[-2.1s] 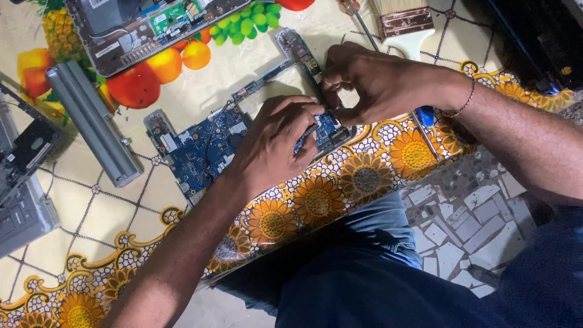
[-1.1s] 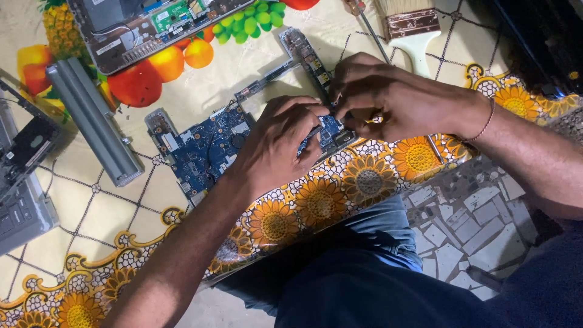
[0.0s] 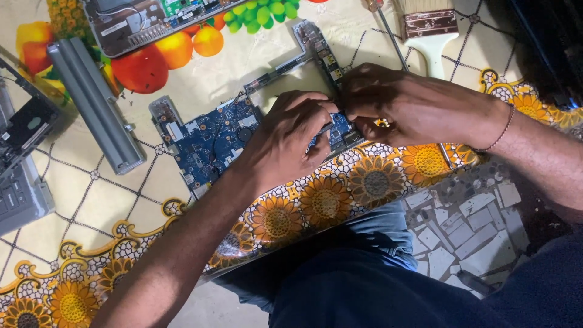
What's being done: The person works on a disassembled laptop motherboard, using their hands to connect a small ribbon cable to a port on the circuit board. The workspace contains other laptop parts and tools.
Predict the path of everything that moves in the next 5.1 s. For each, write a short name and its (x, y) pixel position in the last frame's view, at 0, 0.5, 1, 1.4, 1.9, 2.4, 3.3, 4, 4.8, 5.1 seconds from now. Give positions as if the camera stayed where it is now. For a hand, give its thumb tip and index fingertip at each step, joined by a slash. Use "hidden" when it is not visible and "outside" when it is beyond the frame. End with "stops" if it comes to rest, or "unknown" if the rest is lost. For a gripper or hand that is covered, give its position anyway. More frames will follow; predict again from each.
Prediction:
left hand: (324, 134)/(331, 114) (325, 135)/(334, 110) (325, 134)/(335, 110) (326, 134)/(335, 109) (326, 133)/(334, 108) (326, 134)/(335, 110) (325, 135)/(342, 112) (324, 137)/(340, 112) (327, 138)/(342, 110) (327, 133)/(330, 126)
right hand: (360, 133)/(356, 126) (360, 127)/(343, 113) (359, 131)/(356, 123) (364, 138)/(348, 128) (356, 137)/(346, 125) (369, 126)/(357, 99) (353, 124)/(346, 119) (356, 133)/(348, 121) (365, 123)/(353, 112) (360, 110)/(347, 106)

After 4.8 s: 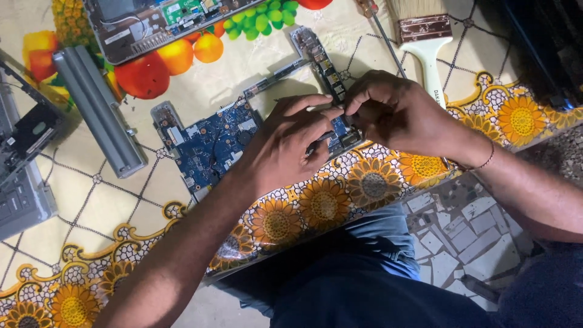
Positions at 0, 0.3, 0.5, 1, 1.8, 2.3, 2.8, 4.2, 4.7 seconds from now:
left hand: (324, 141)/(338, 113) (324, 136)/(327, 129) (325, 136)/(325, 131) (321, 137)/(322, 134) (329, 139)/(327, 127) (327, 133)/(339, 116) (325, 130)/(342, 121) (328, 132)/(336, 113) (330, 134)/(333, 114)
right hand: (362, 126)/(349, 115) (356, 113)/(344, 109) (360, 122)/(337, 109) (344, 119)/(344, 110) (352, 115)/(340, 116) (354, 116)/(346, 114) (355, 131)/(344, 127) (357, 136)/(344, 122) (353, 130)/(340, 120)

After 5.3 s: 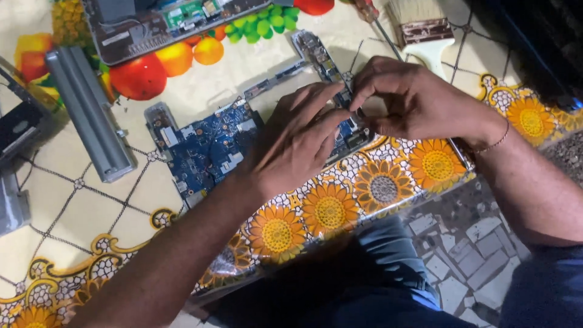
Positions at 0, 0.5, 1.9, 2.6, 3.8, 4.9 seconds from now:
small ribbon cable with white connector: (353, 116) (357, 115) (334, 115) (335, 116) (343, 117) (342, 117)
left hand: (330, 135)/(349, 110) (333, 139)/(354, 112) (332, 131)/(319, 124) (333, 133)/(326, 107) (332, 131)/(330, 110) (332, 131)/(330, 110)
right hand: (364, 127)/(350, 113) (365, 125)/(352, 109) (362, 115)/(351, 124) (369, 100)/(362, 118) (366, 133)/(345, 113) (370, 136)/(345, 113)

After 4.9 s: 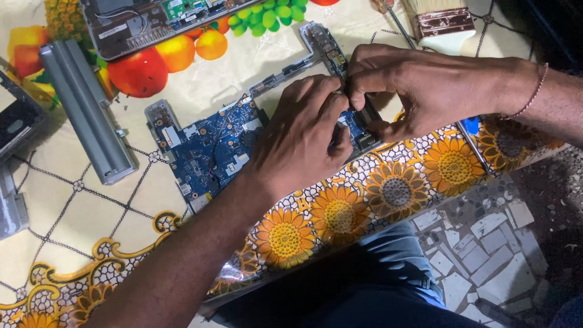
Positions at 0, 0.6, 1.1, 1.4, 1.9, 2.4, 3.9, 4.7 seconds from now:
small ribbon cable with white connector: (355, 115) (355, 114) (353, 114) (353, 114) (362, 115) stops
left hand: (345, 130)/(342, 108) (343, 128)/(345, 106) (342, 129)/(342, 111) (344, 129)/(344, 106) (346, 130)/(346, 103) (343, 131)/(366, 110) (349, 129)/(355, 111) (347, 129)/(355, 109)
right hand: (385, 135)/(359, 111) (387, 148)/(363, 117) (382, 138)/(367, 116) (382, 149)/(365, 114) (382, 132)/(358, 107) (386, 117)/(370, 112) (375, 128)/(369, 118) (383, 137)/(369, 124)

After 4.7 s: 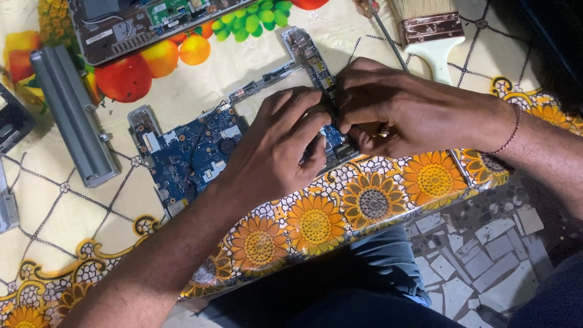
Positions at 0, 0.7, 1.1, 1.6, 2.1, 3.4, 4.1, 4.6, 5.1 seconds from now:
left hand: (320, 139)/(327, 120) (320, 138)/(330, 121) (322, 139)/(327, 119) (322, 139)/(327, 119) (322, 139)/(327, 120) (322, 139)/(329, 119) (318, 138)/(336, 116) (322, 145)/(343, 123) (323, 146)/(348, 120)
right hand: (359, 149)/(343, 135) (344, 143)/(350, 141) (355, 138)/(329, 131) (350, 125)/(337, 115) (349, 132)/(337, 126) (361, 142)/(348, 107) (357, 138)/(350, 89) (369, 138)/(349, 88) (377, 104)/(364, 93)

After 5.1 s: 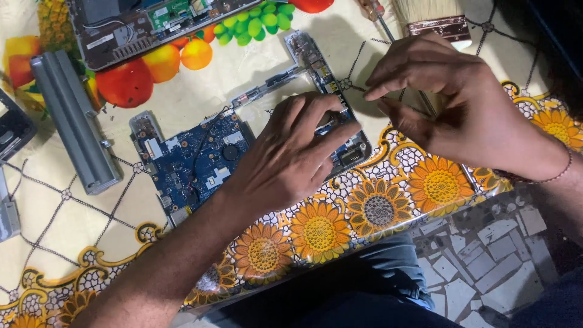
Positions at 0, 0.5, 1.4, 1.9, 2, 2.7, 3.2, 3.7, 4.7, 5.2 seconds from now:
small black wired component: hidden hidden hidden (376, 157) (352, 160) (354, 156) (353, 154) (347, 146) (343, 132) (259, 171)
left hand: (326, 152)/(352, 126) (333, 155)/(353, 126) (303, 134)/(329, 115) (192, 98)/(178, 53) (182, 121)/(187, 96) (258, 179)/(255, 169) (265, 218)/(264, 205) outside (167, 246)/(167, 243) (164, 264)/(147, 250)
right hand: (383, 111)/(369, 99) (386, 133)/(373, 118) (358, 164)/(342, 143) (394, 162)/(383, 135) (378, 172)/(368, 158) (364, 165)/(361, 157) (369, 178)/(356, 158) (369, 176)/(354, 157) (358, 147)/(345, 124) (278, 180)/(259, 158)

